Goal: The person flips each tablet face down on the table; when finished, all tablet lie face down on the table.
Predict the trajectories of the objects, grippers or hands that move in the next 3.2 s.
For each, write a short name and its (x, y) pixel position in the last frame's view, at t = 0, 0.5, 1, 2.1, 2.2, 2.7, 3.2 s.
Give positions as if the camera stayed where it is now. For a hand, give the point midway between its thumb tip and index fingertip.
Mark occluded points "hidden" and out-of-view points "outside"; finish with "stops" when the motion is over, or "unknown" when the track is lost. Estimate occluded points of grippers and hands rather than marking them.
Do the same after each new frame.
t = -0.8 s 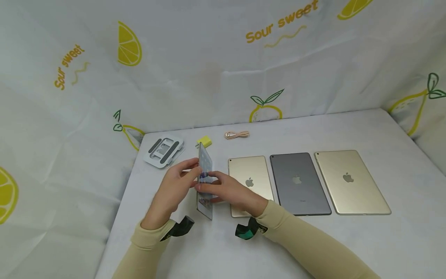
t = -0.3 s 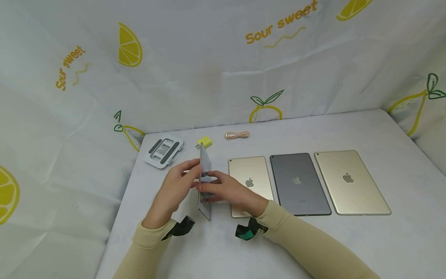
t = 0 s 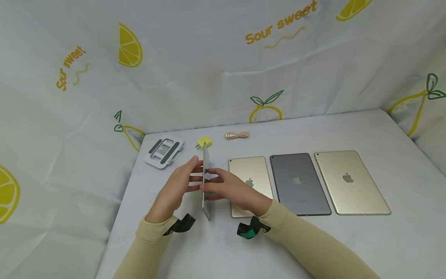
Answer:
gold tablet: (206, 183) (214, 182) (219, 184) (207, 190) stops
left hand: (206, 161) (213, 166) (213, 168) (200, 173) stops
right hand: (208, 178) (221, 174) (232, 178) (226, 185) (225, 186) stops

